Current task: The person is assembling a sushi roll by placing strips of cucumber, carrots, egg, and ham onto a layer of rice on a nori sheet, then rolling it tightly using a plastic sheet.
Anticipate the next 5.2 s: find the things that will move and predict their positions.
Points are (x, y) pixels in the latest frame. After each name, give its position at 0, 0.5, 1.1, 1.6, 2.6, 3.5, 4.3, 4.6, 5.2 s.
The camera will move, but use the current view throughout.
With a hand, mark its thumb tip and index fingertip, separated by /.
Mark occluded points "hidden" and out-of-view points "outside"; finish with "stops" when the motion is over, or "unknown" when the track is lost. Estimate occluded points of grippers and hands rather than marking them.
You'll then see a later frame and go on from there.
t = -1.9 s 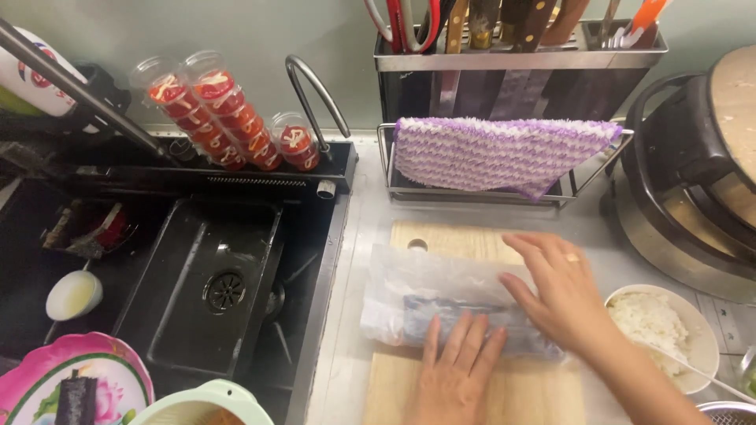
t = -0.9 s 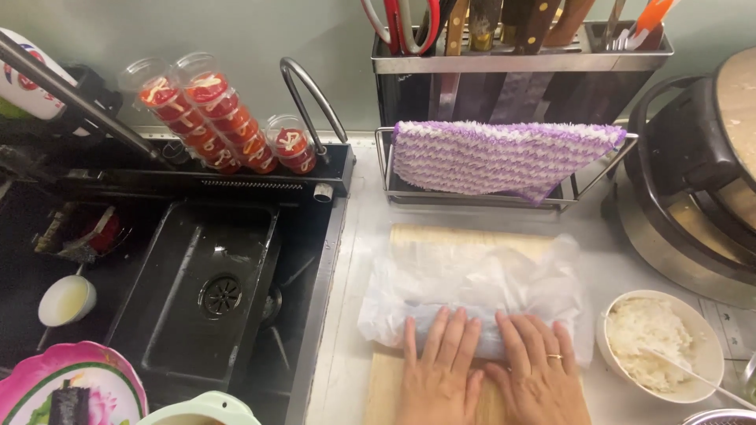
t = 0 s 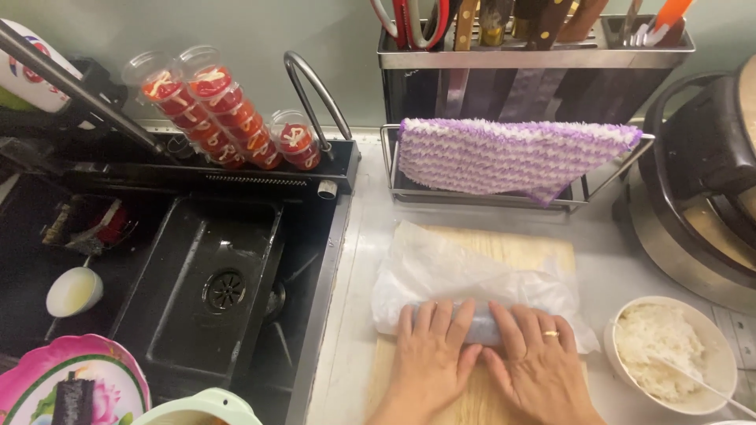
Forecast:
translucent white plastic sheet: (478, 289) (475, 291) (481, 285) (484, 279) (478, 280) (490, 257) (489, 262) (482, 283) (487, 284)
nori-wrapped sushi roll: (482, 326) (479, 329) (480, 324) (484, 308) (478, 322) (480, 284) (487, 294) (485, 332) (479, 334)
left hand: (478, 347)/(471, 305) (481, 355)/(474, 309) (473, 355)/(474, 313) (477, 328)/(475, 294) (486, 348)/(473, 301) (481, 290)/(466, 270) (488, 331)/(490, 277) (484, 360)/(504, 341) (486, 390)/(502, 344)
right hand: (486, 351)/(496, 306) (482, 355)/(482, 310) (485, 362)/(480, 315) (503, 317)/(483, 281) (488, 349)/(484, 300) (490, 299)/(478, 265) (516, 261)/(500, 235) (482, 236)/(496, 219) (499, 215)/(501, 216)

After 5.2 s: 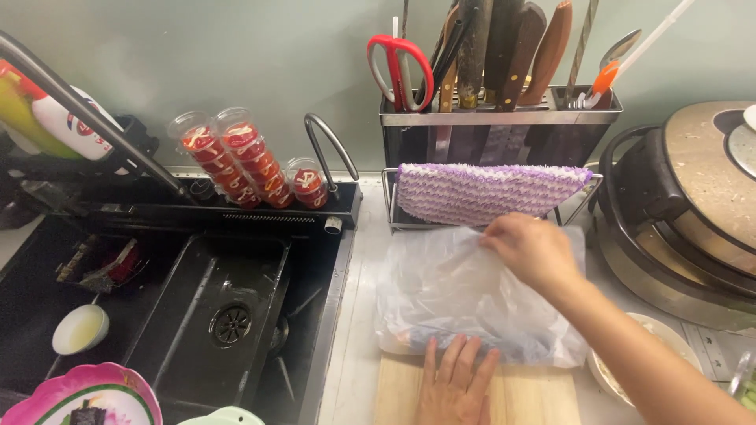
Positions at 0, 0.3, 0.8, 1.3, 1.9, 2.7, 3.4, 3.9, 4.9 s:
translucent white plastic sheet: (478, 297) (483, 365) (489, 389) (479, 377) (473, 341) (481, 314) (486, 325) (478, 326) (470, 307)
nori-wrapped sushi roll: (475, 345) (479, 344) (479, 345) (476, 308) (473, 366) (478, 343) (479, 364) (484, 356) (470, 335)
left hand: (484, 399)/(495, 352) (413, 303)/(400, 264) (486, 369)/(486, 329) (483, 330)/(479, 293) (468, 310)/(477, 297) (441, 301)/(473, 283) (452, 293)/(481, 266) (474, 390)/(465, 340) (461, 350)/(452, 330)
right hand: (486, 238)/(487, 239) (562, 341)/(571, 360) outside outside/(501, 399) (536, 417)/outside (446, 381)/(459, 339) (455, 398)/(454, 352) (485, 382)/(470, 342) (476, 354)/(459, 310)

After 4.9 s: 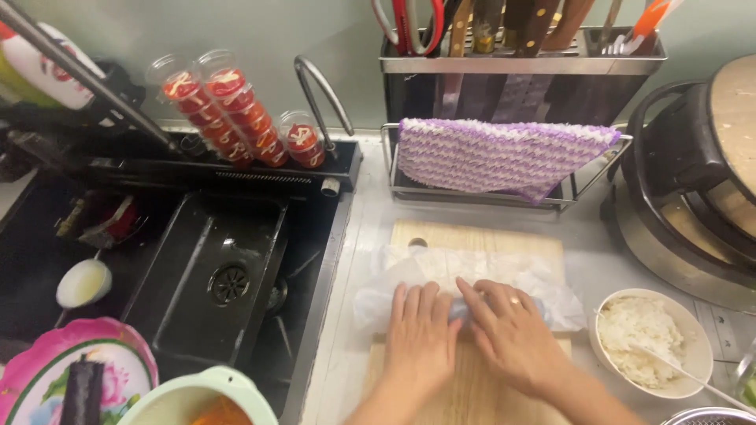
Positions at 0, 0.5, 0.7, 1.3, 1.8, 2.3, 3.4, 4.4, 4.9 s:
translucent white plastic sheet: (470, 281) (473, 279) (468, 280) (477, 297) (459, 337) (485, 352) (464, 355) stops
nori-wrapped sushi roll: (468, 309) (471, 289) (467, 295) (470, 324) (459, 347) (469, 320) (469, 343) (467, 355) (464, 358)
left hand: (457, 324)/(449, 304) (470, 290)/(454, 272) (451, 319)/(452, 285) (428, 281)/(415, 244) (426, 421)/outside (466, 329)/(480, 301) (467, 314)/(485, 322) (463, 367)/(467, 322) (471, 387)/(454, 315)
right hand: (473, 328)/(459, 283) (482, 300)/(467, 270) (490, 307)/(470, 271) (487, 384)/(473, 339) (494, 392)/(525, 313) outside (512, 296)/(483, 298) (496, 367)/(533, 313) (469, 375)/(466, 322)

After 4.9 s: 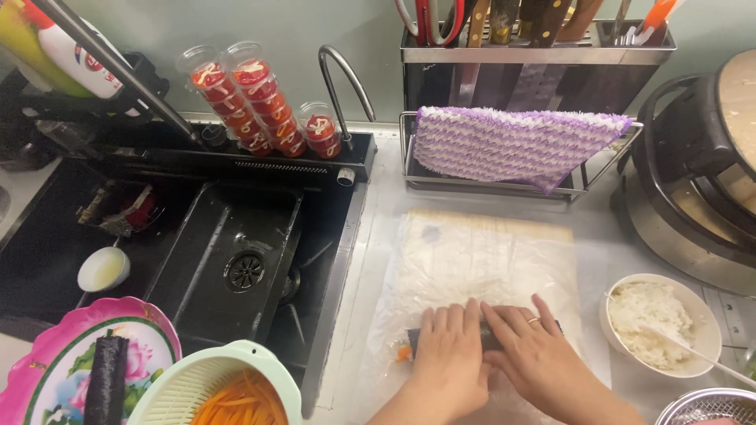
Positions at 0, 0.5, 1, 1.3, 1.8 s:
nori-wrapped sushi roll: (482, 338) (485, 339) (343, 281) (47, 347) (121, 361)
left hand: (487, 369)/(471, 299) (478, 353)/(486, 297) (363, 311)/(346, 260) (88, 342)/(70, 314) (154, 373)/(115, 362)
right hand: (485, 358)/(483, 306) (505, 366)/(510, 320) (469, 393)/(489, 334) (467, 388)/(486, 331) (469, 385)/(488, 330)

